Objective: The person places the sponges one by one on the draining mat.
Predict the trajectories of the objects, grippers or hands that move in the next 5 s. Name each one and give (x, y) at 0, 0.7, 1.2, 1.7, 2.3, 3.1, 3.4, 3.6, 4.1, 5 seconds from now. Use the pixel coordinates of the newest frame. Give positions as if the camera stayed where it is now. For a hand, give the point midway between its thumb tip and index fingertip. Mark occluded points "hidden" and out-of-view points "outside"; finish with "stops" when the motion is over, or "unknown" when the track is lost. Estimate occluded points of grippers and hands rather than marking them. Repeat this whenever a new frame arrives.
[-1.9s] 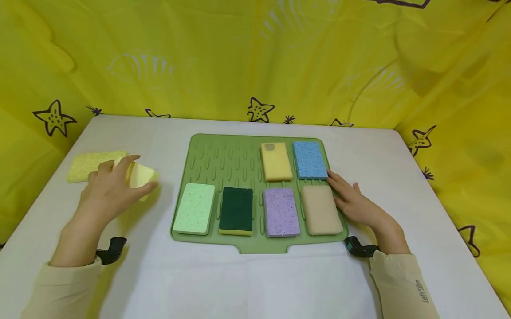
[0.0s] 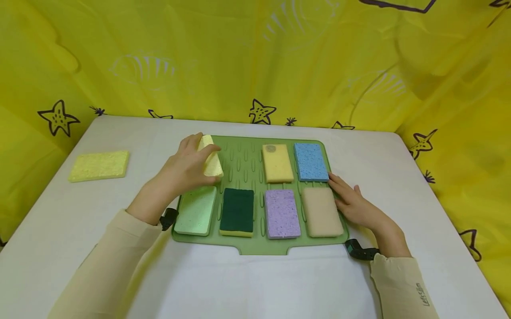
pale yellow sponge: (208, 158) (229, 158) (238, 160) (245, 163) stops
left hand: (222, 164) (243, 165) (252, 166) (259, 167) (255, 161) (210, 152) (193, 149) (182, 149) (160, 149) (132, 154)

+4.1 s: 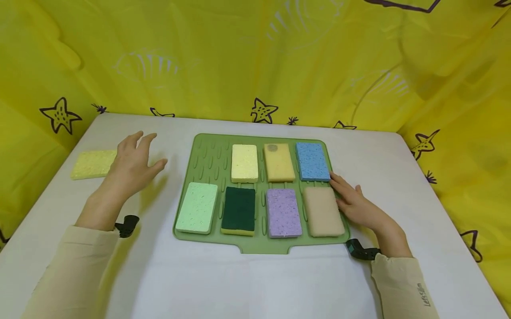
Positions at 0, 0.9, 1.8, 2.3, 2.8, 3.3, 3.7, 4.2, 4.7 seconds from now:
yellow textured sponge: (100, 164) (100, 164) (104, 161) (104, 161) (103, 161) (104, 159) (112, 158) (134, 151) (160, 153)
left hand: (162, 148) (134, 152) (125, 155) (122, 154) (121, 153) (119, 151) (127, 147) (149, 143) (177, 150)

